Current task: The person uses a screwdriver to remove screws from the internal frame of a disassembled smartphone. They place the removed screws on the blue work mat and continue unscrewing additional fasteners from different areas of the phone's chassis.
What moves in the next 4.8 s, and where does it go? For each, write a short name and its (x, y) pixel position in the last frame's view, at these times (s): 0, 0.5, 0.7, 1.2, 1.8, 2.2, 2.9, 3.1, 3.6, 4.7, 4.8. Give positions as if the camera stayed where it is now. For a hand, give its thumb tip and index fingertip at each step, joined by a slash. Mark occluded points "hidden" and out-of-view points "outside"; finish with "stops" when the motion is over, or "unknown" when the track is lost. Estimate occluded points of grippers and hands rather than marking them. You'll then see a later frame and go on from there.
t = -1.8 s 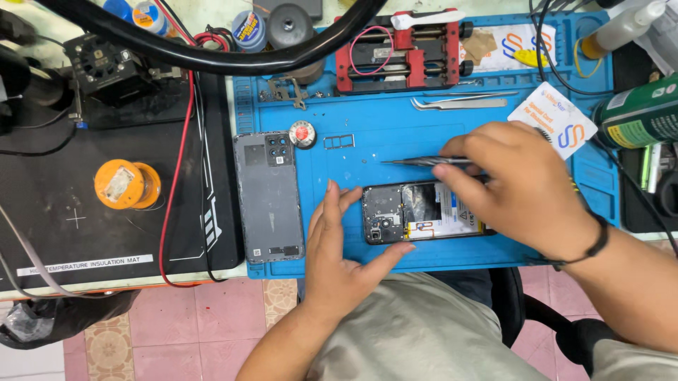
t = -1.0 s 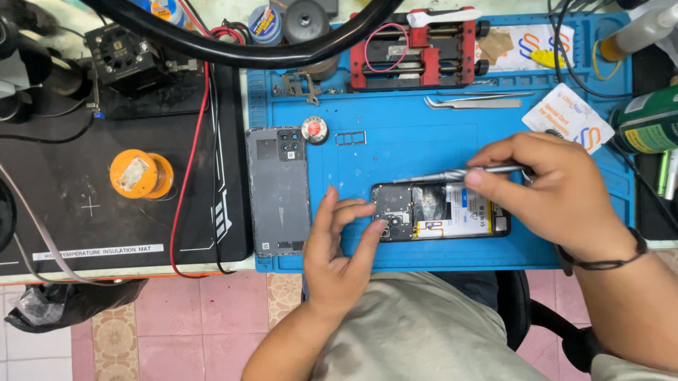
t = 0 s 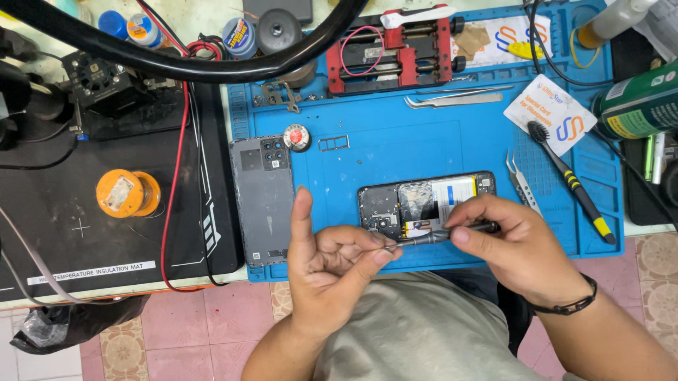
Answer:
silver precision screwdriver: (443, 235) (523, 226) (557, 182) (527, 172) (510, 170) (509, 169) (535, 163) (531, 154) (393, 105) (458, 213) (459, 215)
left hand: (377, 257)/(305, 193) (397, 277)/(299, 189) (402, 261)/(320, 179) (395, 257)/(329, 180) (398, 255)/(334, 180) (401, 256)/(335, 180) (404, 255)/(342, 179) (407, 253)/(344, 180) (407, 249)/(363, 187) (385, 238)/(327, 183) (383, 239)/(326, 183)
right hand: (457, 234)/(452, 224) (550, 240)/(555, 216) (569, 195)/(580, 172) (539, 180)/(549, 163) (521, 174)/(524, 145) (519, 174)/(559, 147) (531, 174)/(562, 155) (532, 162)/(547, 137) (398, 117)/(398, 99) (479, 215)/(470, 204) (480, 222)/(472, 208)

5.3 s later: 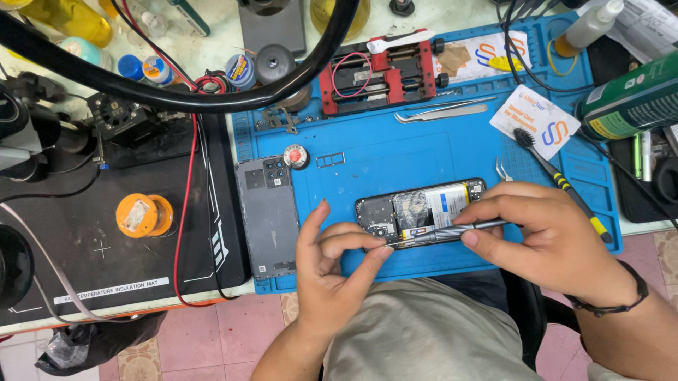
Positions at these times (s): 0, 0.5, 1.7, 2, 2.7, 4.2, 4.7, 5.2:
silver precision screwdriver: (452, 232) (451, 234) (451, 237) (458, 241) (523, 203) (507, 200) (491, 202) (503, 198)
left hand: (384, 253)/(325, 203) (386, 256)/(325, 206) (385, 261)/(326, 210) (399, 279)/(331, 215) (398, 263)/(325, 189) (399, 262)/(333, 190) stops
right hand: (468, 241)/(463, 222) (472, 245)/(465, 223) (471, 241)/(464, 229) (479, 248)/(471, 231) (537, 207)/(541, 193) (517, 215)/(517, 190) (507, 208)/(547, 192) (505, 214)/(544, 194)

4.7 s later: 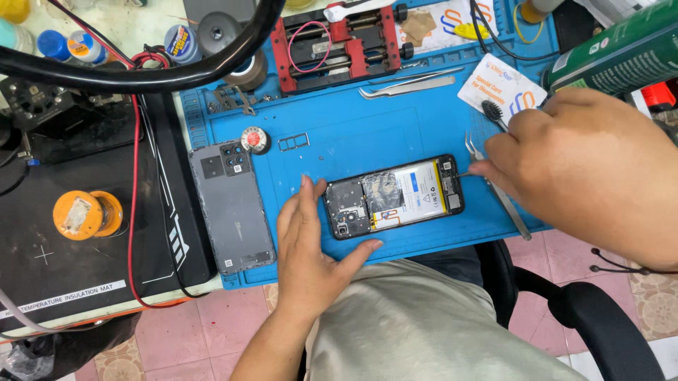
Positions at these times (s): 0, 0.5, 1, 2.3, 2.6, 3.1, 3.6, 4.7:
silver precision screwdriver: (467, 175) (480, 169) (478, 171) (444, 233) (443, 229) (424, 240) (415, 242) (429, 256)
left hand: (377, 245)/(300, 175) (376, 243)/(303, 175) (377, 244)/(305, 177) (379, 261)/(370, 257) (372, 252)/(350, 260) (329, 237)/(314, 237) (348, 280)/(316, 245) (370, 278)/(339, 258)
right hand: (483, 180)/(524, 159) (482, 187)/(521, 161) (481, 184)/(494, 152) (461, 242)/(465, 220) (455, 236)/(459, 217) (428, 246)/(435, 225) (424, 250)/(428, 227) (438, 256)/(443, 246)

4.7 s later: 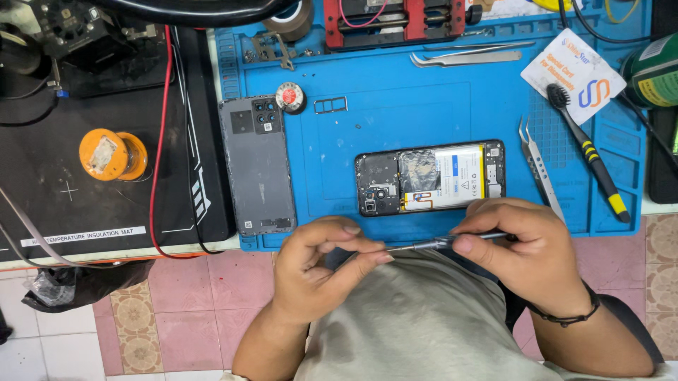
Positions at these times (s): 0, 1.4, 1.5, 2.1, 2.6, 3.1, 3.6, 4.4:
silver precision screwdriver: (445, 243) (490, 218) (490, 216) (486, 216) (484, 213) (508, 204) (583, 192) (538, 178)
left hand: (378, 256)/(349, 231) (364, 213)/(361, 169) (365, 212)/(363, 172) (366, 213)/(367, 176) (369, 208)/(371, 179) (364, 220)/(362, 175) (361, 212)/(351, 170) (373, 212)/(342, 170)
right hand: (454, 245)/(463, 236) (501, 226)/(515, 210) (501, 225)/(515, 209) (499, 222)/(513, 208) (498, 220)/(512, 206) (523, 213)/(540, 200) (589, 209)/(622, 184) (553, 193)/(555, 173)

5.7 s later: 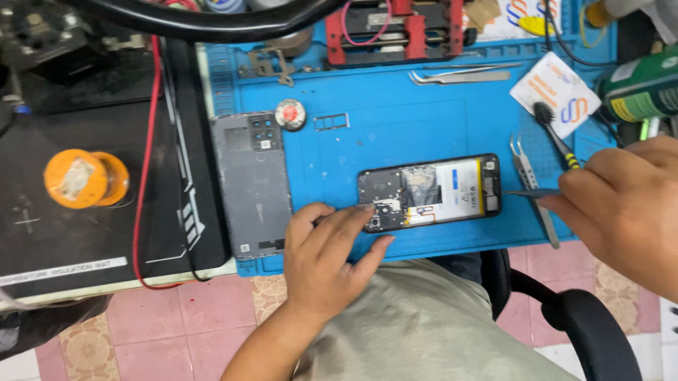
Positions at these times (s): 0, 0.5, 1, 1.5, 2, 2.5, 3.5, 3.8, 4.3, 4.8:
silver precision screwdriver: (540, 194) (533, 191) (477, 116) (339, 82) (460, 188) (464, 196) (426, 129) stops
tiny screw: hidden hidden hidden hidden hidden (383, 227) (414, 226) (415, 225) (419, 231) (425, 241)
left hand: (386, 236)/(368, 208) (387, 235)/(367, 208) (387, 241)/(366, 212) (382, 243)/(362, 217) (373, 241)/(295, 192) (381, 235)/(317, 200) (406, 231)/(367, 199) (407, 235)/(387, 204) (412, 244)/(361, 196) (417, 249)/(370, 209)
right hand: (546, 205)/(574, 194) (539, 206)/(580, 199) (497, 130)/(504, 106) (347, 93)/(348, 74) (480, 196)/(475, 173) (480, 208)/(481, 183) (425, 232)/(420, 187) (423, 240)/(419, 207) (420, 239)/(439, 222) (421, 243)/(443, 234)

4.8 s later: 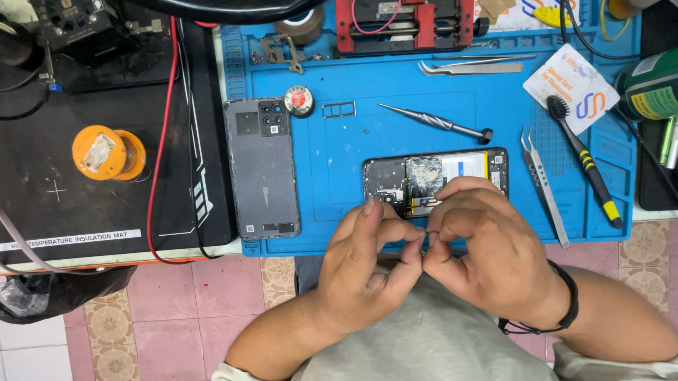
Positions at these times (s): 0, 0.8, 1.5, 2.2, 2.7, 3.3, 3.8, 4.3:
silver precision screwdriver: (438, 123) (438, 123) (438, 123) (438, 123) (444, 118) (474, 235) (474, 238) (482, 238)
tiny screw: (427, 233) (430, 247) (430, 266) (433, 266) (406, 248) (393, 247) (400, 252) (404, 241)
left hand: (419, 241)/(371, 193) (423, 250)/(376, 204) (417, 271)/(350, 189) (418, 271)/(355, 182) (394, 253)/(314, 171) (383, 252)/(294, 166) (389, 258)/(309, 166) (397, 261)/(337, 164)
right hand: (424, 235)/(446, 227) (428, 242)/(455, 243) (454, 290)/(451, 263) (442, 272)/(445, 250) (455, 139)/(448, 115) (507, 245)/(495, 216) (511, 249)/(492, 224) (514, 254)/(501, 222)

